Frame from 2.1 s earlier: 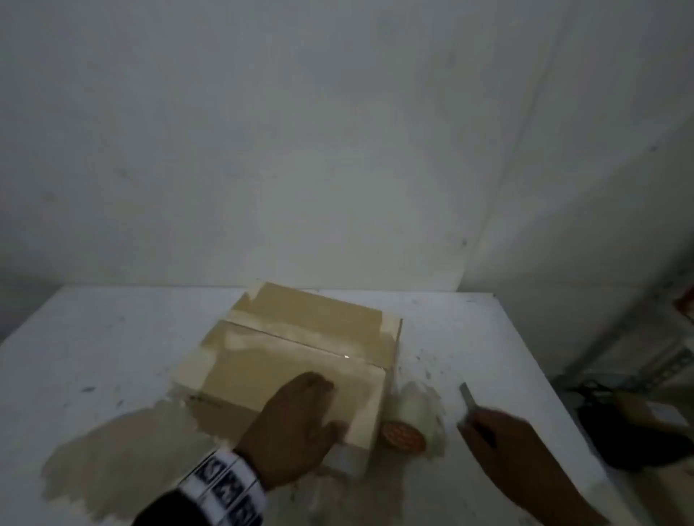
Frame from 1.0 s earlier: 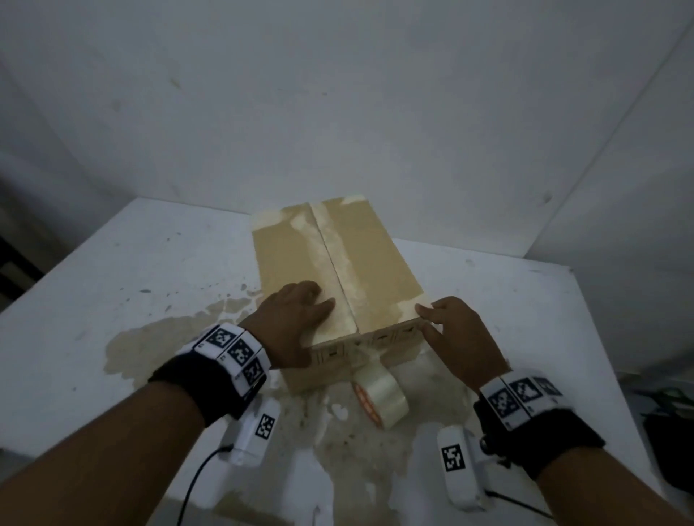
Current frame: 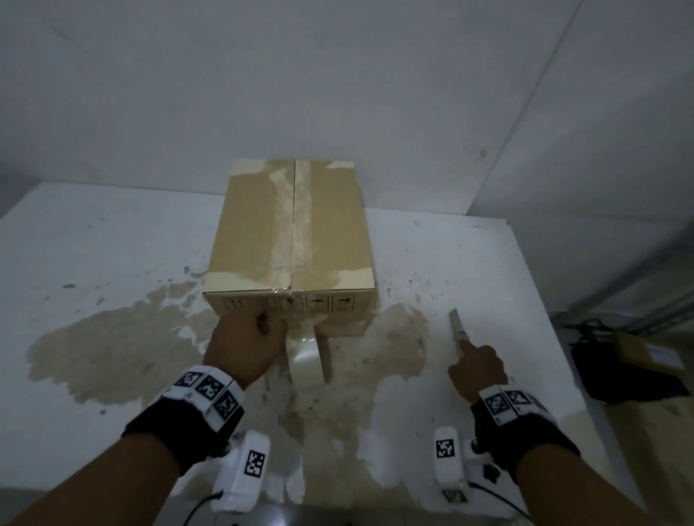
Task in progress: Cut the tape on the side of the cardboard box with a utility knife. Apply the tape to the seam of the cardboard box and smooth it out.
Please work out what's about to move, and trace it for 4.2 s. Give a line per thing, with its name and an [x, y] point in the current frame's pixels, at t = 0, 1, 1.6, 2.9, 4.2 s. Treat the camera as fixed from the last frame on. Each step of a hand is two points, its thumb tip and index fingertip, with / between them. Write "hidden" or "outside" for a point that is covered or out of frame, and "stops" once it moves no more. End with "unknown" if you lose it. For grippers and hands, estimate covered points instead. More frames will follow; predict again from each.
roll of clear tape: [306, 360] [278, 386] [245, 403] [238, 386] [91, 345]
utility knife: [463, 341] [460, 320] [314, 361] [297, 336] [383, 375]
left hand: [280, 317]/[270, 332] [300, 348]/[279, 342] [302, 352]/[277, 371] [305, 345]/[289, 370] [179, 352]/[172, 328]
right hand: [453, 365]/[460, 332] [456, 353]/[459, 341] [339, 359]/[328, 333] [322, 334]/[315, 324] [320, 354]/[338, 337]

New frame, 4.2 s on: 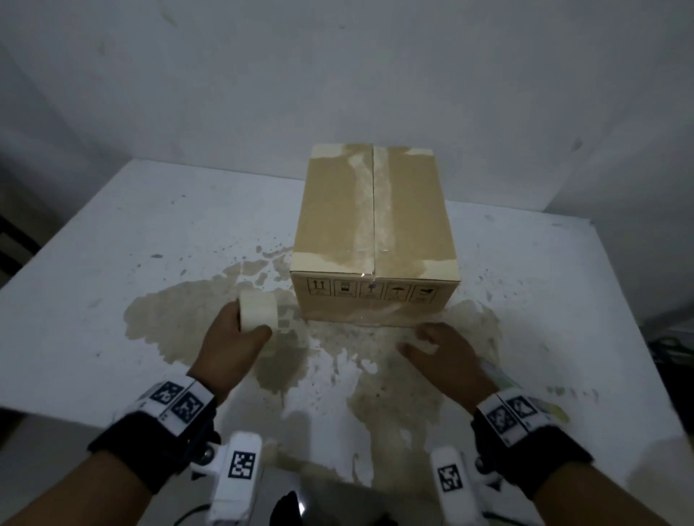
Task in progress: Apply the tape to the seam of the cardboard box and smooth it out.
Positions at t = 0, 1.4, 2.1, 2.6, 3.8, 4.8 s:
roll of clear tape: [258, 310] [329, 199] [329, 199] [329, 200] [328, 199] [323, 200]
left hand: [268, 326]/[261, 303] [336, 239]/[336, 229] [337, 239]/[337, 228] [334, 241]/[336, 231] [335, 241]/[336, 233] [338, 237]/[336, 226]
right hand: [398, 342]/[413, 328] [382, 308]/[384, 326] [362, 293]/[397, 261] [372, 299]/[399, 261] [369, 299]/[397, 262] [381, 304]/[399, 265]

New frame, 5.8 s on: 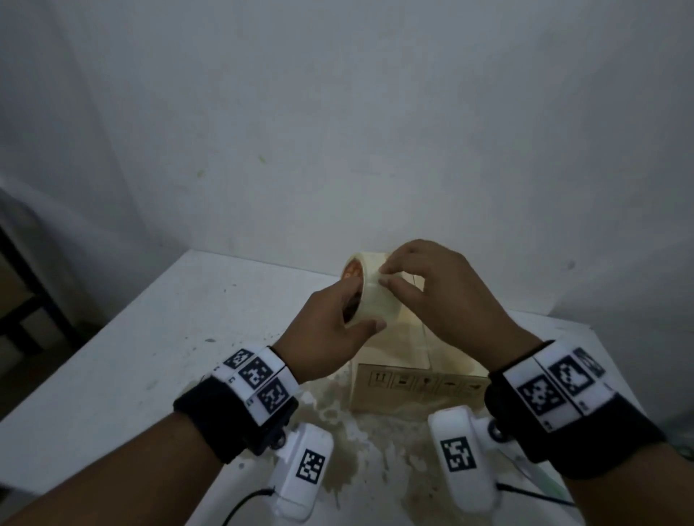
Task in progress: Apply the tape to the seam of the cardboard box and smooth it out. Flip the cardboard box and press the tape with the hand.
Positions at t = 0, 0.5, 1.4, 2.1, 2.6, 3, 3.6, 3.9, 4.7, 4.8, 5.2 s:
cardboard box: [418, 356] [418, 356] [418, 356] [418, 356] [418, 356] [418, 356] [418, 356] [418, 356] [432, 329] [433, 328] [435, 321]
roll of clear tape: [371, 291] [386, 284] [401, 347] [404, 316] [398, 313] [402, 314] [407, 302] [401, 309] [503, 308] [521, 310] [553, 317]
left hand: [385, 318]/[385, 288] [401, 286]/[381, 237] [426, 297]/[421, 294] [426, 280]/[420, 274] [424, 273]/[415, 268] [429, 275]/[420, 269] [398, 277]/[408, 238] [383, 246]/[390, 245] [419, 361]/[419, 309] [422, 374]/[428, 307] [441, 373]/[422, 316]
right hand: [380, 273]/[377, 273] [406, 234]/[401, 245] [453, 219]/[462, 193] [427, 252]/[427, 229] [425, 237]/[418, 235] [430, 237]/[418, 241] [421, 248]/[413, 265] [449, 255]/[429, 273] [515, 329]/[493, 321] [528, 332]/[506, 327] [553, 337]/[532, 331]

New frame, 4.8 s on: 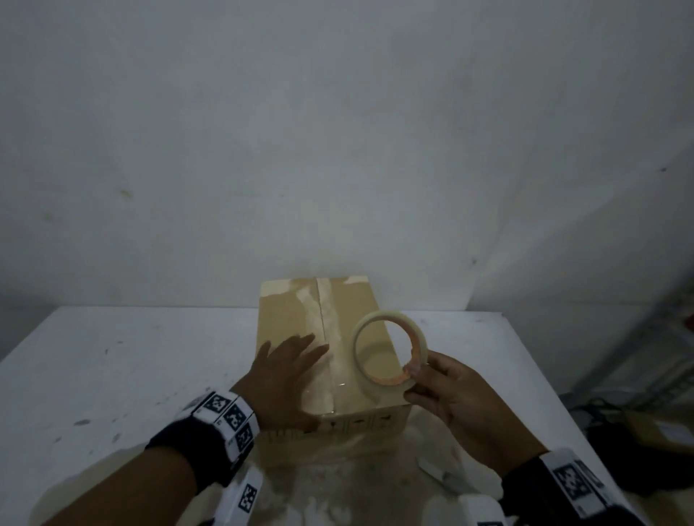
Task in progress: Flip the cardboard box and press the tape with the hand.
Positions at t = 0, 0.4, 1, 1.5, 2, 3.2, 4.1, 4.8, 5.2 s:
cardboard box: [329, 367] [336, 355] [309, 338] [307, 337] [312, 329] [314, 308] [307, 313] stops
roll of clear tape: [389, 350] [426, 350] [434, 379] [440, 372] [435, 370] [428, 328] [422, 328] stops
utility knife: [450, 480] [450, 480] [450, 480] [450, 480] [450, 480] [450, 480] [472, 492] [409, 358] [394, 344]
left hand: [323, 421]/[326, 340] [343, 416]/[326, 348] [367, 351]/[322, 327] [359, 405]/[340, 355] [383, 364]/[354, 325] [382, 317]/[359, 291] stops
right hand: [413, 363]/[396, 357] [446, 355]/[429, 349] [448, 389]/[442, 392] [454, 383]/[447, 385] [447, 379]/[438, 381] [435, 329]/[436, 342] [490, 524]/[494, 496] [409, 376]/[414, 381] [390, 372]/[400, 365]

